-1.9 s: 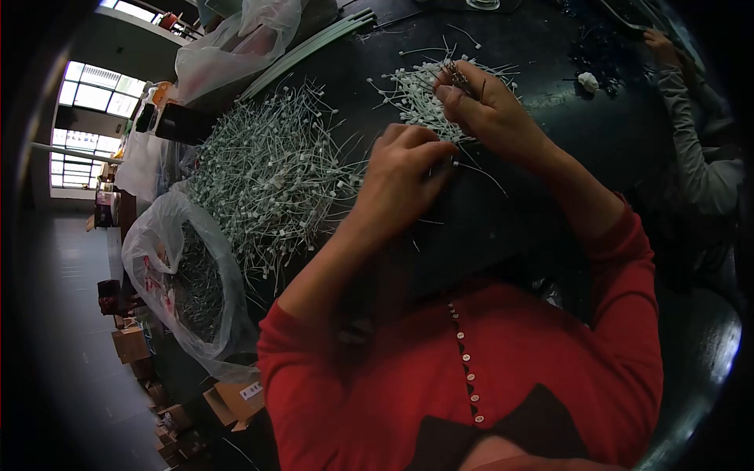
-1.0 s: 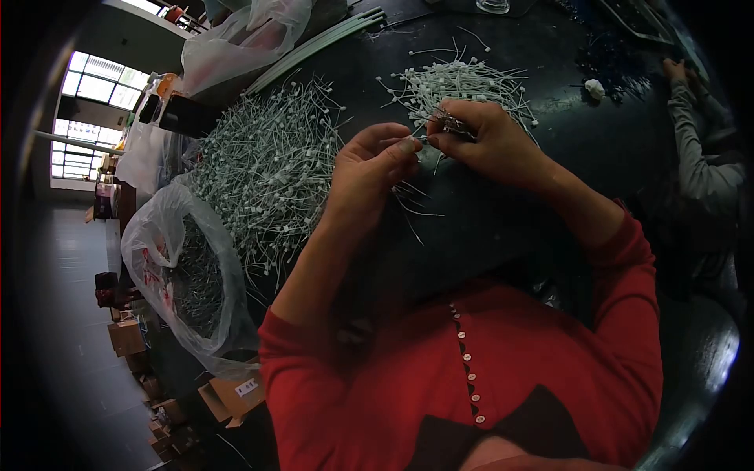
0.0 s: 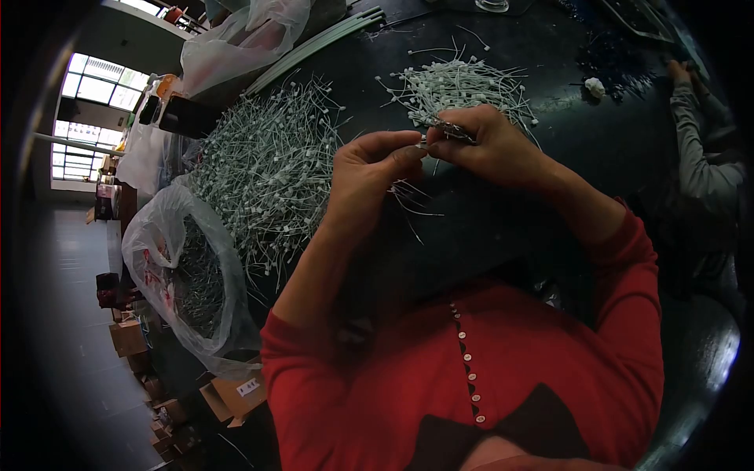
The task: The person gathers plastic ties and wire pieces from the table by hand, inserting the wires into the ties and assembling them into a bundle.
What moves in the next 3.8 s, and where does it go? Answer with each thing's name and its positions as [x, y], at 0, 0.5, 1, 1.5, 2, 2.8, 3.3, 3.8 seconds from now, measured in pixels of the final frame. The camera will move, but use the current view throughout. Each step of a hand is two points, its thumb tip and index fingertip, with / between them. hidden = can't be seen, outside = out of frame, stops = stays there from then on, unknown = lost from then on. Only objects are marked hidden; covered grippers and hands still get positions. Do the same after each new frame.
bundle of metal wire pieces: [455, 131] [456, 117] [459, 114] [462, 89] [447, 134] [454, 124] stops
left hand: [417, 151]/[416, 138] [414, 150]/[411, 137] [403, 147]/[402, 136] [417, 145]/[423, 127] [395, 135]/[401, 129] [402, 147]/[406, 136] [405, 148]/[408, 139] [407, 147]/[412, 139]
right hand: [435, 151]/[437, 150] [430, 144]/[433, 150] [427, 135]/[431, 141] [443, 103]/[444, 114] [424, 152]/[422, 152] [429, 141]/[438, 143] stops

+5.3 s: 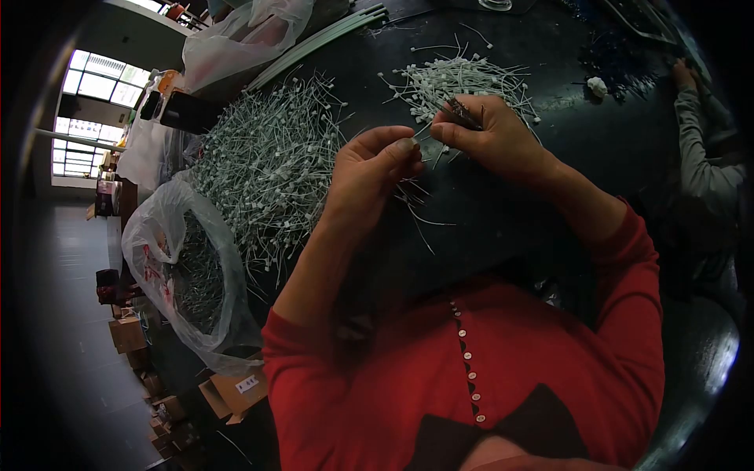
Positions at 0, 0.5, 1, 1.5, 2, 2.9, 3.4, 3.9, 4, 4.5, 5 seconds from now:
bundle of metal wire pieces: [462, 112] [459, 120] [459, 116] [473, 77] [473, 83] [456, 119] [454, 122] [450, 126] [450, 125] [457, 115] [464, 91]
white plastic tie: hidden hidden hidden hidden hidden [421, 131] [420, 131] [421, 135] [421, 137] [406, 137] hidden
left hand: [406, 141]/[411, 133] [412, 144]/[417, 136] [411, 142]/[416, 135] [381, 147]/[382, 138] [437, 144]/[438, 138] [404, 132]/[406, 125] [403, 136]/[409, 127] [406, 138]/[412, 129] [409, 140]/[414, 132] [381, 144]/[385, 138] [430, 166]/[433, 156]
right hand: [436, 132]/[443, 136] [434, 137]/[439, 137] [431, 140]/[438, 146] [450, 86]/[449, 98] [449, 97]/[449, 100] [436, 136]/[438, 129] [433, 132]/[439, 129] [434, 136]/[437, 132] [435, 139]/[437, 134] [435, 130]/[438, 135] [443, 105]/[443, 112]

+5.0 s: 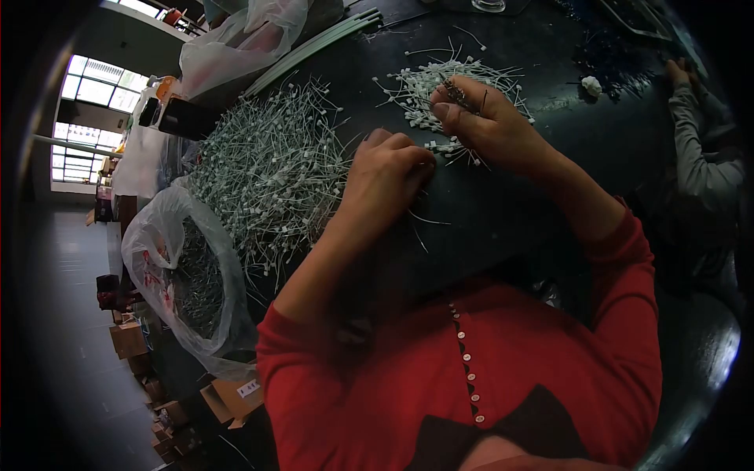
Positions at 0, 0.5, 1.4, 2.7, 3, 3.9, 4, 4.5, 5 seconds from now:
bundle of metal wire pieces: [457, 94] [449, 118] [438, 138] [452, 123] [458, 92] [451, 121] [451, 122] [448, 128] [443, 132]
white plastic tie: hidden [377, 111] [391, 119] [414, 137] hidden hidden hidden hidden hidden
left hand: [425, 170]/[428, 159] [375, 124]/[371, 120] [367, 129]/[364, 114] [398, 146]/[404, 137] [372, 143]/[370, 138] [396, 133]/[409, 131] stops
right hand: [435, 109]/[436, 115] [426, 139]/[427, 135] [418, 154]/[419, 151] [425, 138]/[430, 139] [438, 101]/[441, 108] [431, 138]/[431, 132] [433, 138]/[431, 130] [431, 138]/[432, 131] [429, 145]/[430, 131]

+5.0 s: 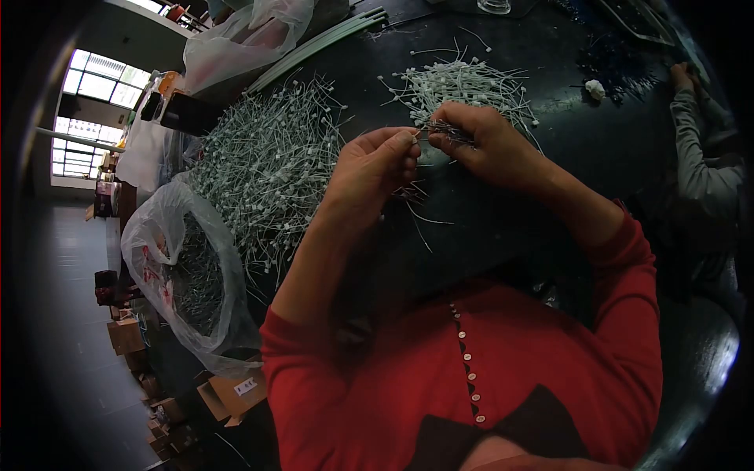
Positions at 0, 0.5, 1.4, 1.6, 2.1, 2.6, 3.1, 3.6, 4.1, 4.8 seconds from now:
bundle of metal wire pieces: [449, 132] [449, 142] [467, 90] [462, 104] [454, 127] [441, 150] [452, 136] [457, 123] [473, 79] [450, 127]
left hand: [404, 133]/[416, 135] [412, 138]/[421, 142] [422, 148]/[427, 133] [426, 142]/[425, 128] [403, 140]/[411, 133] [401, 140]/[407, 132] [407, 141]/[413, 133] [399, 140]/[406, 130] [440, 148]/[441, 133] [403, 139]/[402, 126]
right hand: [434, 144]/[435, 131] [435, 151]/[440, 142] [447, 99]/[449, 103] [443, 115]/[443, 113] [438, 144]/[437, 136] [439, 149]/[431, 135] [436, 148]/[434, 137] [432, 137]/[436, 135] [457, 88]/[458, 94] [433, 139]/[434, 127]

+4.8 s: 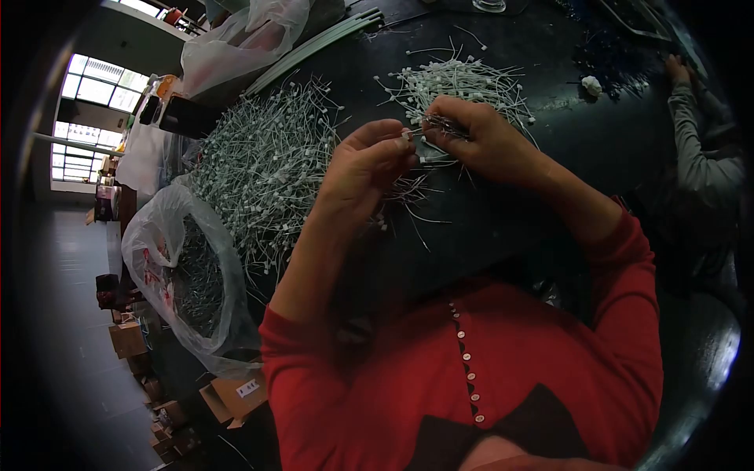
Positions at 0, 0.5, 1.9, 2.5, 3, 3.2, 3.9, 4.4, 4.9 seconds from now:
bundle of metal wire pieces: [445, 126] [445, 129] [458, 92] [451, 105] [452, 120] [452, 118] [453, 126] stops
left hand: [399, 139]/[398, 125] [405, 140]/[409, 126] [375, 142]/[375, 133] [415, 134]/[416, 125] [406, 131]/[412, 123] [405, 132]/[411, 122] [414, 138]/[419, 131] stops
right hand: [429, 138]/[430, 126] [432, 140]/[436, 128] [444, 102]/[448, 110] [440, 119]/[435, 118] [432, 137]/[436, 135] [435, 132]/[438, 133] [435, 143]/[441, 148] [433, 138]/[439, 143] [434, 138]/[436, 141]

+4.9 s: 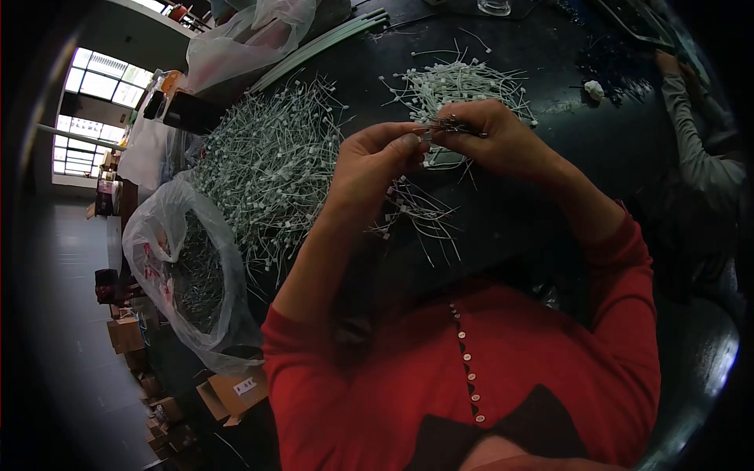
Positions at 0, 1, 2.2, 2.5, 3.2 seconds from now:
left hand: [412, 138]/[420, 130] [412, 141]/[420, 133] [404, 128]/[407, 119] [411, 132]/[415, 122] [406, 133]/[416, 126]
right hand: [437, 139]/[439, 142] [434, 138]/[437, 142] [439, 131]/[442, 128] [436, 131]/[432, 127] [436, 136]/[429, 123]

